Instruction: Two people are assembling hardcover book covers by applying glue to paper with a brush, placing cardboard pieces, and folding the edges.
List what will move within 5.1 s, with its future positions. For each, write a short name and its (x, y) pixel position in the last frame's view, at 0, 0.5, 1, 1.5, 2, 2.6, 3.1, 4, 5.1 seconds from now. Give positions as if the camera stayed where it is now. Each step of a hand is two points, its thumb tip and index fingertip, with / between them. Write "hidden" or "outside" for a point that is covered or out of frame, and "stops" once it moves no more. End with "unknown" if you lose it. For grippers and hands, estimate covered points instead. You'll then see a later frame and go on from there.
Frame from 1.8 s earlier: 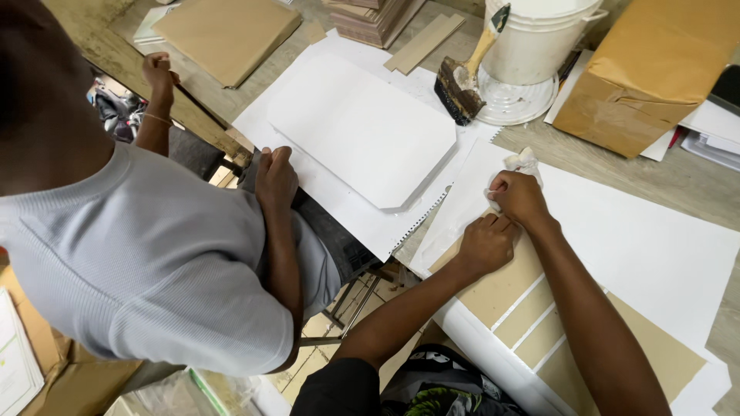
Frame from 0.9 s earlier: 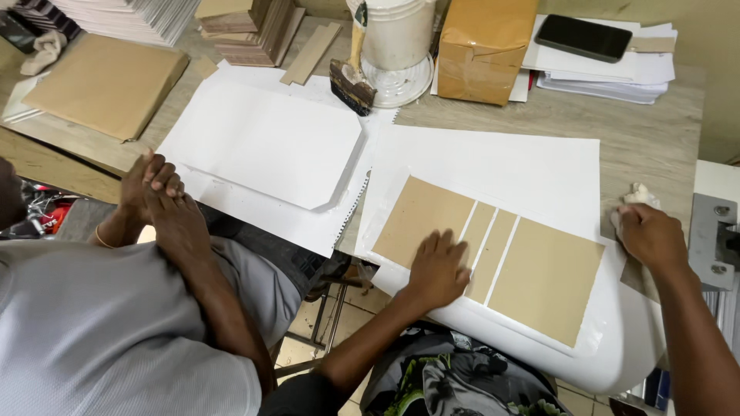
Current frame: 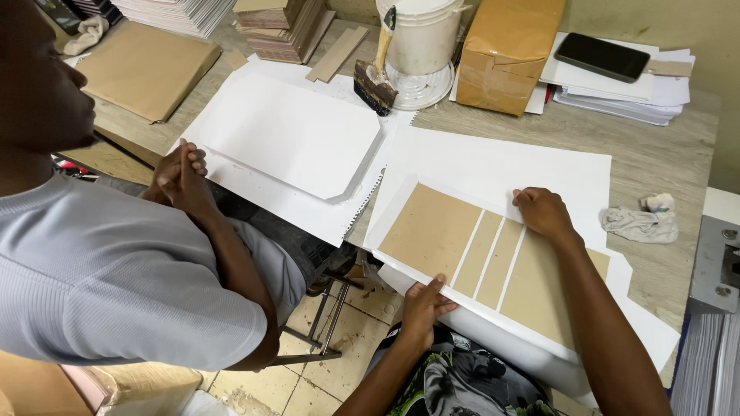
white book cover with cardboard panels: (488, 259) (487, 240) (468, 200) (483, 264) (480, 292) (484, 297) (498, 308) (434, 222) (471, 269)
crumpled grey rag: (642, 221) (642, 221) (642, 221) (642, 221) (642, 221) (642, 221) (661, 191) (666, 196) (666, 196)
large white paper sheet: (543, 347) (543, 347) (543, 347) (543, 347) (563, 303) (530, 246) (536, 244) (564, 252) (560, 229)
left hand: (442, 276)/(437, 286) (434, 256)/(430, 252) (407, 195)/(404, 178) (495, 218)/(505, 222) (454, 249)/(462, 252) (441, 259)/(458, 262) (461, 276)/(489, 285) (374, 222)/(383, 218) (476, 229)/(483, 231)
right hand: (517, 191)/(514, 208) (513, 203)/(514, 175) (534, 222)/(542, 210) (512, 334)/(506, 332) (580, 302)/(599, 279) (608, 232)/(618, 213) (647, 202)/(675, 188) (506, 299)/(524, 245) (522, 375)/(512, 339)

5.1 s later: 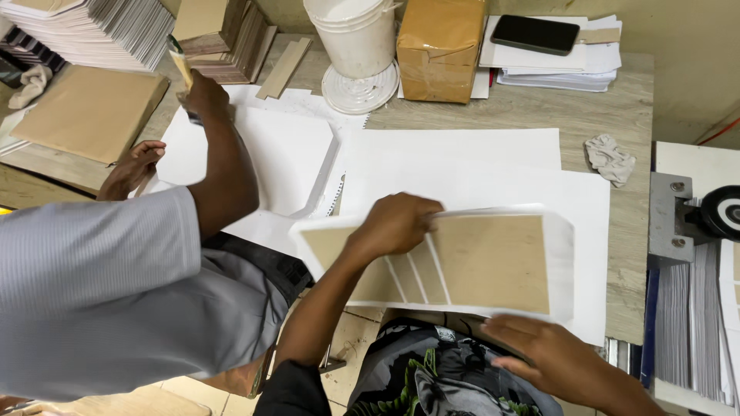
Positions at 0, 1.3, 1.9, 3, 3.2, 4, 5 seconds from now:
white book cover with cardboard panels: (430, 263) (457, 229) (459, 234) (454, 234) (458, 240) (451, 230) (435, 229)
crumpled grey rag: (609, 158) (609, 158) (503, 184) (484, 179) (518, 187) (489, 184) (382, 138)
left hand: (428, 224)/(436, 224) (509, 216)/(513, 188) (515, 215)/(516, 198) (500, 219)/(489, 200) (492, 214)/(480, 184) (458, 200)/(445, 174) (397, 178)/(401, 170)
right hand: (497, 358)/(484, 325) (527, 219)/(534, 203) (526, 195)/(517, 188) (501, 197)/(494, 194) (532, 212)/(524, 205) (505, 203)/(499, 199) (395, 146)/(390, 145)

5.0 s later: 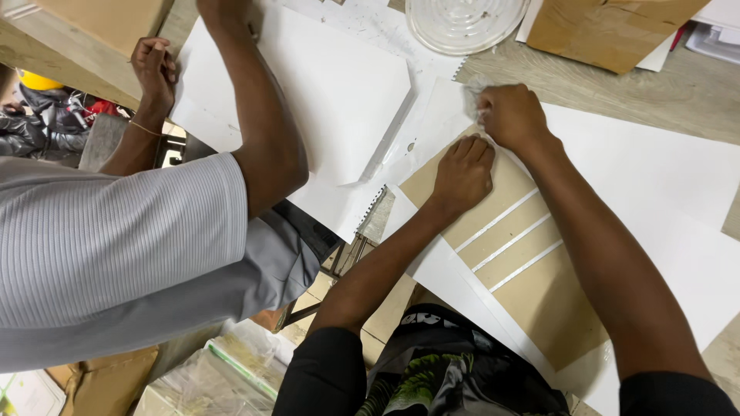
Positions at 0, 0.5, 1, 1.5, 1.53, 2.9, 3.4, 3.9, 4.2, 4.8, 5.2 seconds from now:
white book cover with cardboard panels: (509, 243) (515, 241) (517, 246) (514, 240) (516, 239) (596, 334) (595, 322) (602, 327) (598, 328) (596, 329) (595, 337)
crumpled grey rag: (476, 104) (589, 209) (630, 252) (673, 297) (681, 298) outside stops
left hand: (480, 163)/(488, 153) (466, 165)/(475, 164) (416, 108)/(425, 102) (471, 165)/(475, 170) (478, 166)/(478, 172) (490, 212)/(497, 202) (490, 196)/(481, 214) (489, 209)/(493, 215) (483, 205)/(488, 213) (454, 220)/(465, 235) (445, 326)/(446, 341)
right hand: (490, 117)/(483, 112) (593, 226)/(593, 233) (480, 118)/(485, 121) (679, 307)/(673, 315) (693, 308)/(682, 316) (579, 252)/(566, 248) (562, 225)/(566, 241) (566, 229)/(568, 244) (569, 230)/(570, 246) (572, 230)/(573, 242) (574, 233)/(581, 257)

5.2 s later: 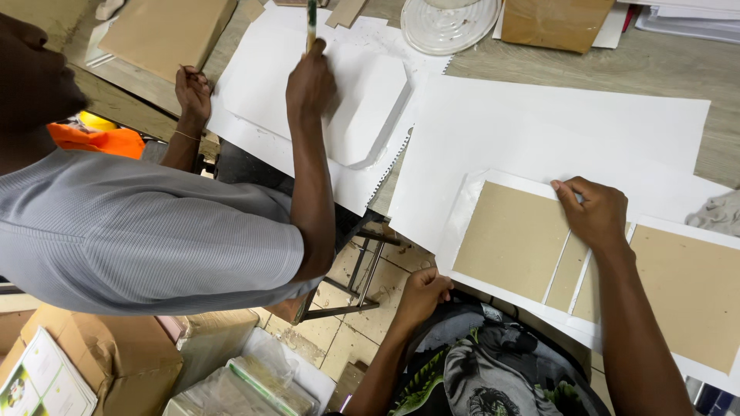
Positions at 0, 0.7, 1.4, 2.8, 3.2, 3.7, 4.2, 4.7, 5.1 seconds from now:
white book cover with cardboard panels: (587, 273) (584, 273) (583, 277) (460, 234) (477, 245) (482, 238) (481, 240) (486, 239) (490, 241)
crumpled grey rag: (717, 213) (717, 213) (717, 213) (717, 213) (717, 213) (717, 213) (717, 213) (621, 200) (577, 154)
left hand: (449, 280)/(450, 293) (447, 275)/(452, 294) (453, 275)/(452, 293) (554, 138)/(549, 145) (554, 164)/(560, 168) (546, 186)/(564, 150) (569, 219)/(607, 198) (576, 214)/(576, 170) (548, 191)/(559, 180)
right hand: (558, 184)/(568, 207) (556, 186)/(557, 203) (555, 188)/(558, 204) (593, 257)/(573, 246) (622, 255)/(601, 266) (617, 232)/(624, 225) (641, 230)/(656, 214) (610, 219)/(605, 211) (567, 164)/(564, 160)

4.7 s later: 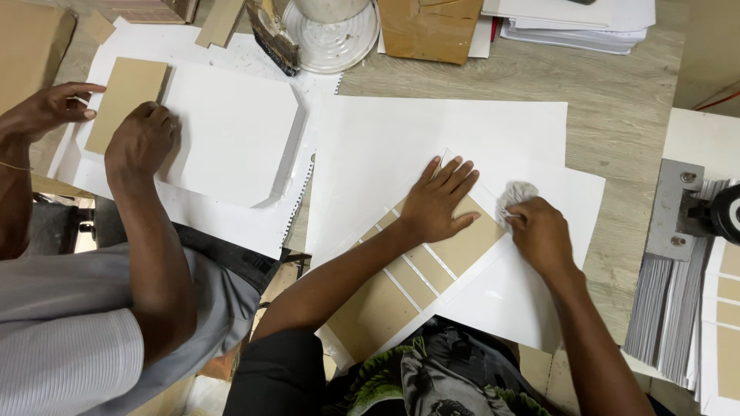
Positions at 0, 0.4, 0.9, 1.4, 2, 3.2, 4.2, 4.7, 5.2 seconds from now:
white book cover with cardboard panels: (407, 257) (412, 257) (408, 263) (408, 264) (413, 267) (537, 284) (517, 260) (515, 259) (512, 261)
crumpled grey rag: (517, 199) (474, 162) (508, 204) (436, 140) (592, 234) hidden hidden hidden hidden
left hand: (482, 219)/(475, 175) (454, 200)/(462, 186) (438, 202)/(443, 202) (439, 196)/(445, 196) (377, 213)/(386, 200) (411, 247)/(417, 235) (390, 216)/(395, 218) (373, 228)/(380, 250) (402, 328)/(401, 337)
right hand: (510, 216)/(506, 209) (467, 169)/(464, 166) (502, 217)/(504, 217) (436, 159)/(438, 160) (598, 240)/(591, 228) (445, 230)/(454, 211) (414, 214)/(423, 211) stops

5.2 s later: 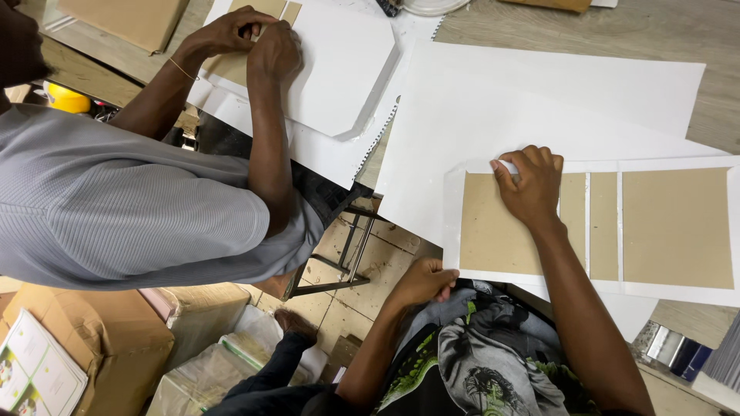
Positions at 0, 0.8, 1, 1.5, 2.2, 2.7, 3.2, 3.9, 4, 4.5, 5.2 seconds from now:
white book cover with cardboard panels: (595, 225) (595, 229) (595, 228) (545, 182) (501, 185) (506, 205) (478, 202) (482, 209) (485, 203) (492, 206) (485, 215)
crumpled grey rag: hidden hidden hidden hidden outside outside outside (623, 188) (625, 185) (594, 144) (548, 101)
left hand: (457, 276)/(454, 284) (459, 269)/(464, 282) (456, 263)/(468, 282) (389, 222)/(403, 242) (541, 41)/(490, 50) (565, 109)/(572, 104) (582, 194)/(619, 169) (577, 183)/(595, 149) (583, 179)/(596, 139) (581, 164)/(584, 129) (538, 147)/(544, 144)
right hand: (493, 163)/(503, 164) (493, 165)/(504, 164) (494, 163)/(504, 163) (600, 73)/(599, 97) (657, 139)/(667, 173) (646, 179)/(638, 176) (586, 196)/(612, 181) (618, 195)/(613, 189) (628, 198)/(616, 193) (595, 155)/(593, 153) (556, 119)/(552, 114)

